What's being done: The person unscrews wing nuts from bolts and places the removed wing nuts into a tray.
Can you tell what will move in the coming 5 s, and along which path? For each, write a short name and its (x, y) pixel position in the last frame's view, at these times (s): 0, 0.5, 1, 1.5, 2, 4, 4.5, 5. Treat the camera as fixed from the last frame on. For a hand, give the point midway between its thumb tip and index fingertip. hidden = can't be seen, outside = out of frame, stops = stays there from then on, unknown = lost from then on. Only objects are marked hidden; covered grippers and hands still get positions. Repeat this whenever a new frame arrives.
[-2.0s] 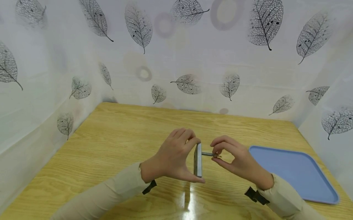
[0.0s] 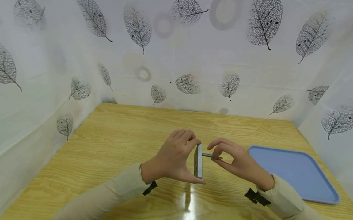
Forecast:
brass wing nut: (217, 157) (216, 156) (216, 156) (217, 155) (221, 154) hidden hidden (304, 169)

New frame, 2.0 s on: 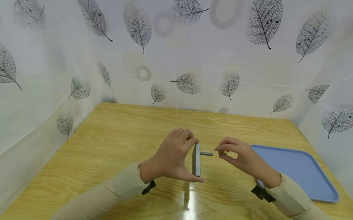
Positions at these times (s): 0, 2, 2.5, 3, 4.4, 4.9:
metal plate with bolt: (196, 159) (195, 159) (195, 159) (194, 158) (191, 144) (193, 139)
brass wing nut: (222, 153) hidden hidden (304, 168) stops
left hand: (200, 163) (199, 163) (199, 162) (198, 161) (195, 145) (197, 138)

